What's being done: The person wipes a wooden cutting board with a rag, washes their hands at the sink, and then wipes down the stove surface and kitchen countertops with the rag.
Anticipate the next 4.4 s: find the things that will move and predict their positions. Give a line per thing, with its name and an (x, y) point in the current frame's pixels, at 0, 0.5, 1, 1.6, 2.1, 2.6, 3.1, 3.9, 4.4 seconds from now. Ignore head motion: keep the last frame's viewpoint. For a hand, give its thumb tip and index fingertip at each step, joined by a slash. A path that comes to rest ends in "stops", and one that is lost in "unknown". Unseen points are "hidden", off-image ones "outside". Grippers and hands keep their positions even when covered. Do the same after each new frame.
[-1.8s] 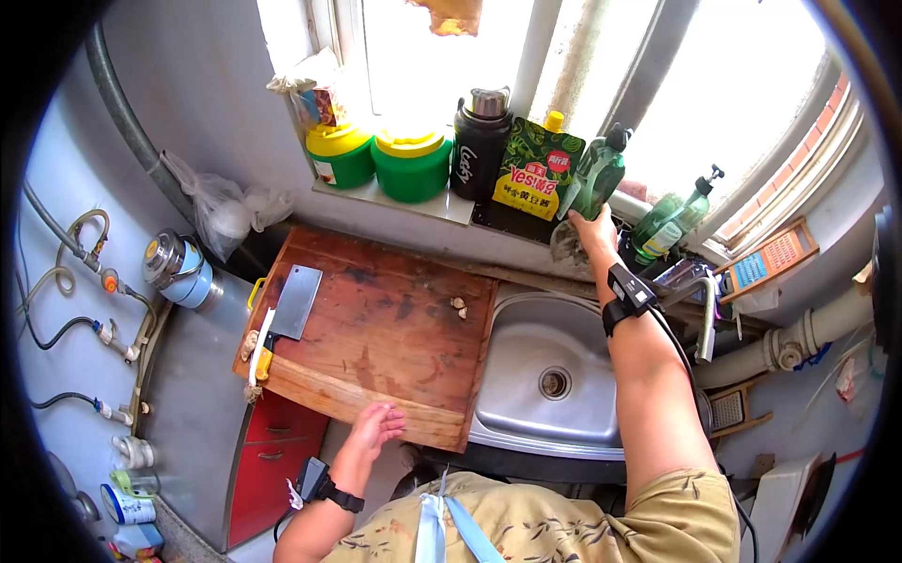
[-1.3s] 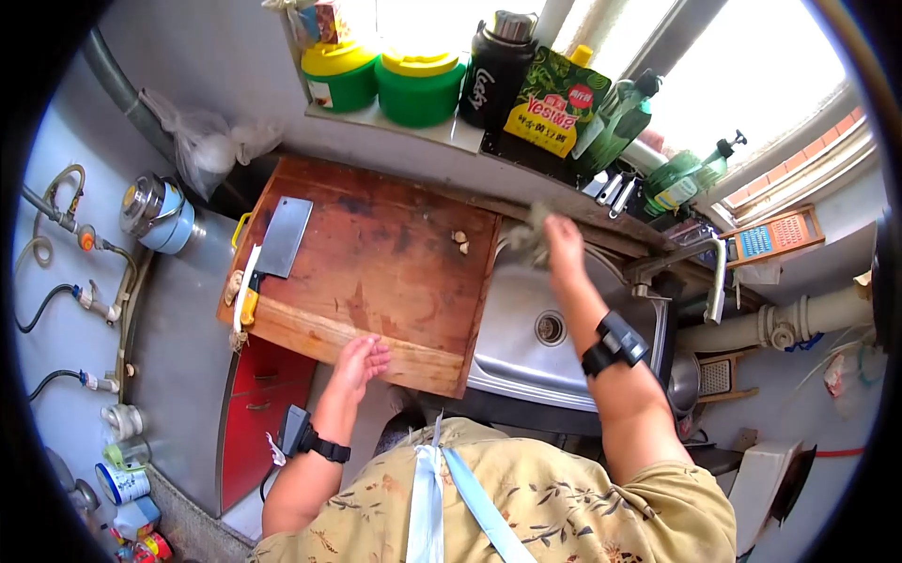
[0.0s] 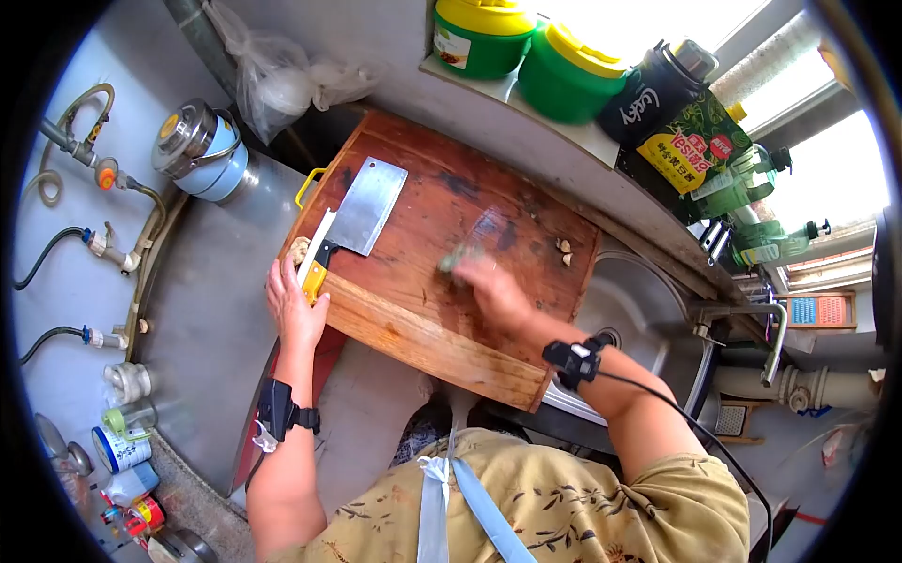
green knitted rag: (459, 262) (423, 251) (449, 156) (397, 346) (410, 147) (398, 146) (306, 229) (456, 240) (474, 267)
cleaver with yellow handle: (361, 214) (363, 215) (368, 214) (248, 226) (213, 286) (226, 277) (241, 283) (249, 295) (285, 264)
scallion stalk and ginger piece: (311, 249) (310, 243) (313, 243) (225, 293) (215, 367) (223, 357) (232, 365) (234, 379) (253, 353)
left hand: (318, 294)/(288, 256) (316, 282)/(303, 261) (312, 277)/(298, 259) (249, 311)/(231, 307) (238, 381)/(220, 378) (248, 375)/(229, 370) (257, 383)/(238, 380) (267, 404)/(245, 399) (287, 386)/(266, 377)
right hand: (479, 276)/(454, 265) (445, 272)/(421, 263) (458, 183)/(446, 160) (416, 345)/(392, 345) (402, 176)/(391, 153) (414, 157)/(405, 140) (311, 260)/(296, 250) (469, 247)/(459, 228) (476, 305)/(465, 284)

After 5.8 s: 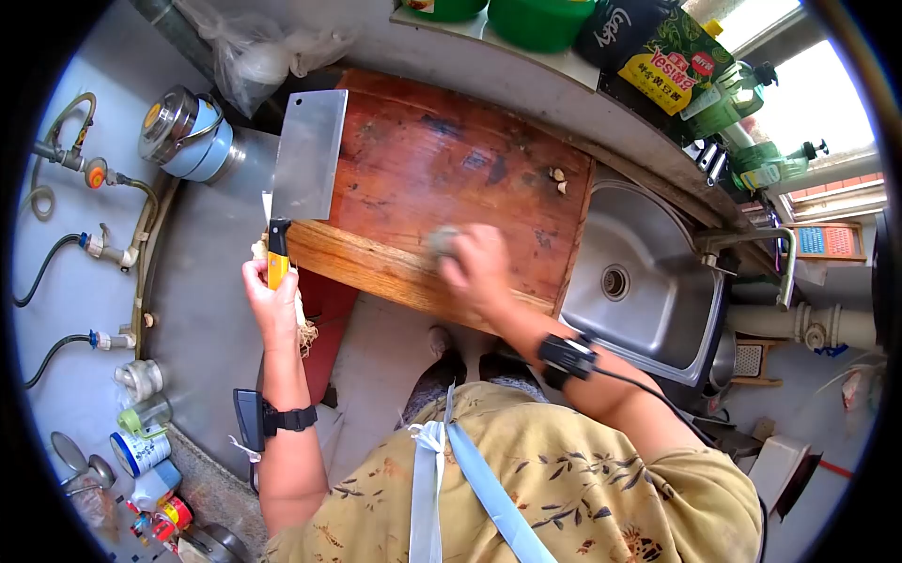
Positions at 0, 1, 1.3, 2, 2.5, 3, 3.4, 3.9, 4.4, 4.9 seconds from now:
green knitted rag: (443, 242) (566, 300) (563, 293) (627, 331) (661, 334) (707, 295) (707, 297) (696, 283) hidden hidden
cleaver with yellow handle: (306, 166) (364, 152) (363, 150) (370, 154) (380, 151) (424, 157) stops
scallion stalk and ginger piece: (262, 251) (313, 191) (317, 188) (323, 192) (339, 195) (362, 213) stops
steel faucet: (768, 245) (768, 245) (768, 245) (768, 245) (768, 245) (763, 247) (784, 268) stops
left hand: (290, 268)/(270, 265) (325, 216)/(311, 207) (324, 218)/(313, 205) (345, 225)/(318, 192) (345, 232)/(323, 209) (643, 300)/(653, 284) (704, 312)/(709, 298) (704, 278)/(694, 282) (698, 267)/(699, 284) (727, 294)/(721, 292)
right hand: (449, 262)/(456, 247) (563, 314)/(574, 302) (569, 306)/(570, 297) (628, 325)/(633, 323) (676, 322)/(675, 323) (719, 278)/(735, 269) (719, 284)/(725, 275) (712, 277)/(704, 272) (711, 278)/(709, 276) (709, 272)/(707, 268)

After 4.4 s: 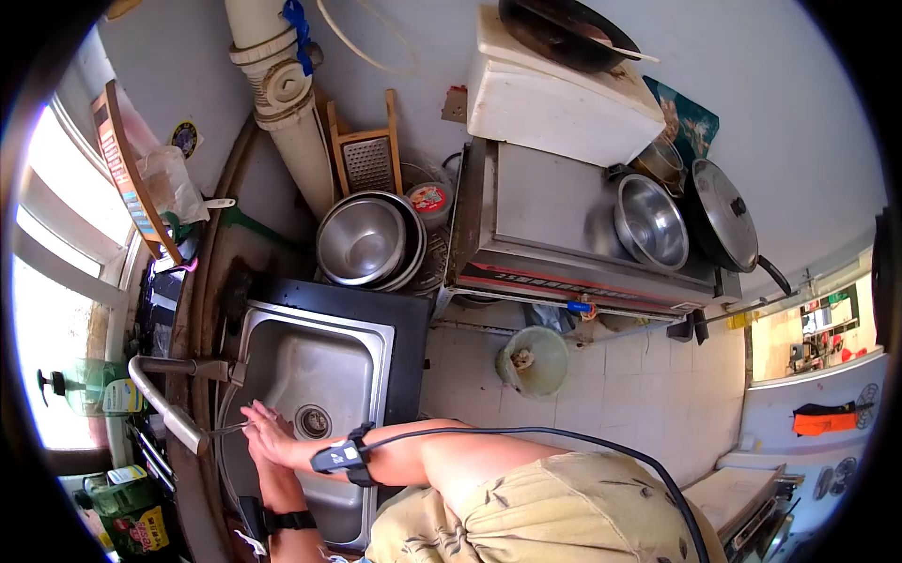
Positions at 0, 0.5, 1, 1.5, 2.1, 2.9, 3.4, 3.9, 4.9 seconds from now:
steel faucet: (159, 391) (159, 391) (159, 391) (159, 391) (159, 391) (159, 391) (159, 391) (159, 391) (181, 386)
left hand: (245, 420)/(261, 399) (248, 417)/(251, 397) (242, 421)/(254, 406) (239, 409)/(252, 392) (256, 415)/(256, 401) (246, 415)/(266, 406) (226, 441)/(263, 402) (224, 458)/(264, 417) (257, 474)/(270, 462)
right hand: (245, 421)/(246, 406) (242, 414)/(241, 390) (247, 423)/(247, 406) (262, 402)/(263, 394) (253, 398)/(249, 395) (260, 422)/(260, 417) (257, 421)/(252, 408) (251, 424)/(245, 413) (239, 368)/(248, 361)

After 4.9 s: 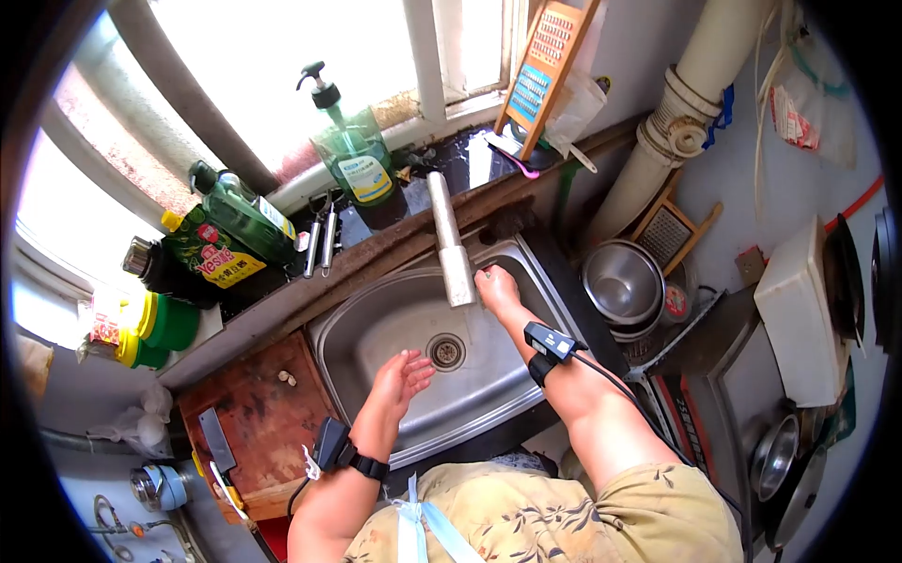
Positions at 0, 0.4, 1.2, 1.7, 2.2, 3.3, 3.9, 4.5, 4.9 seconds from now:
green knitted rag: hidden (478, 320) hidden hidden (399, 382) (636, 468) (695, 518) (751, 532) (769, 512)
stainless steel bowl: (772, 457) (772, 457) (772, 457) (772, 457) (772, 457) (772, 457) (772, 457) (776, 450) (755, 404)
left hand: (404, 348)/(419, 351) (412, 363)/(424, 364) (428, 342)/(450, 337) (413, 364)/(429, 353) (390, 377)/(395, 368) (655, 454)/(660, 451) (726, 503)/(737, 486) (764, 457)/(753, 464) (728, 427)/(722, 426)
right hand: (478, 271)/(483, 272) (464, 303)/(466, 292) (444, 311)/(451, 327) (429, 335)/(432, 347) (405, 360)/(390, 356) (659, 461)/(652, 446) (715, 512)/(710, 496) (753, 541)/(758, 525) (765, 506)/(776, 501)

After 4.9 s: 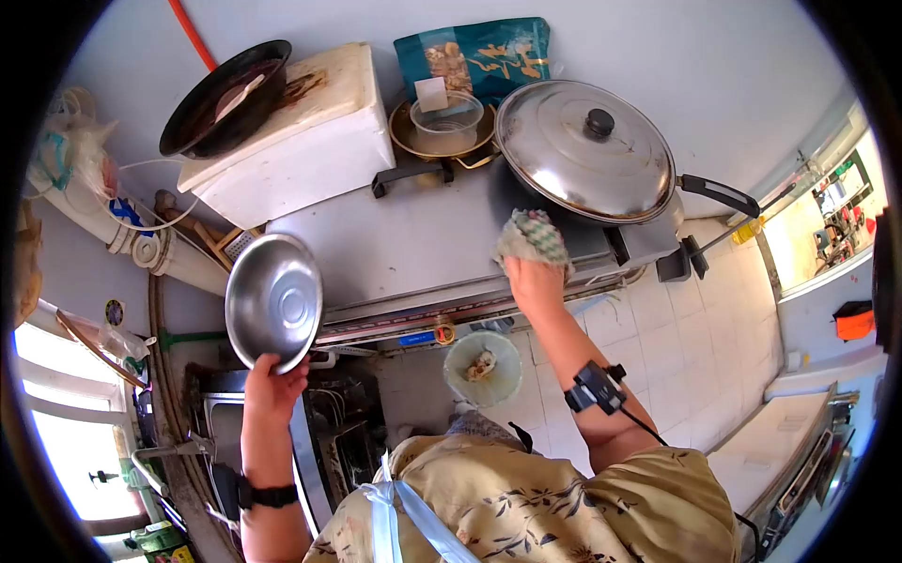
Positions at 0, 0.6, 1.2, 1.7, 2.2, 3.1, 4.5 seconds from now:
green knitted rag: (531, 241) (348, 254) (488, 163) (451, 220) (408, 201) (285, 256) (285, 235)
stainless steel bowl: (273, 303) (245, 351) (260, 368) (265, 373) (262, 377) (233, 412) (243, 394)
left hand: (273, 355)/(290, 348) (254, 399)/(266, 391) (268, 414)/(277, 403) (271, 417)/(282, 410) (269, 422)/(277, 413) (250, 452)/(259, 446) (257, 436)/(262, 427)
right hand: (510, 251)/(517, 223) (329, 275)/(330, 237) (473, 171)/(485, 179) (428, 225)/(443, 196) (381, 207)/(393, 188) (264, 273)/(267, 246) (273, 256)/(276, 239)

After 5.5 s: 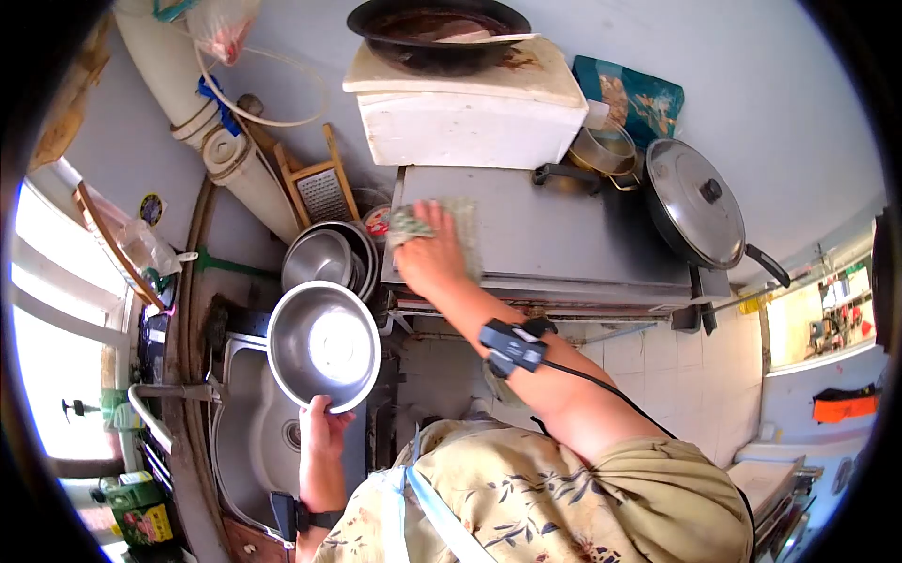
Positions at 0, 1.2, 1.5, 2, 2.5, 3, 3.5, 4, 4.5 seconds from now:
green knitted rag: (428, 229) (468, 254) (472, 253) (535, 251) (539, 249) (541, 252) (601, 260) (690, 290) (566, 284)
stainless steel bowl: (323, 346) (355, 380) (350, 379) (306, 281) (319, 270) (339, 259) (397, 273) stops
left hand: (326, 396)/(333, 389) (342, 403)/(346, 397) (327, 393)/(339, 392) (308, 303)/(324, 308) (305, 288)/(313, 292) (313, 293)/(321, 298) (341, 320)/(344, 320) (438, 268)/(422, 258) (418, 264)/(413, 248)
right hand: (401, 243)/(410, 215) (446, 272)/(434, 249) (463, 277)/(448, 256) (525, 281)/(525, 243) (523, 281)/(527, 239) (525, 283)/(529, 241) (596, 280)/(595, 250) (686, 301)/(689, 281) (571, 286)/(572, 264)

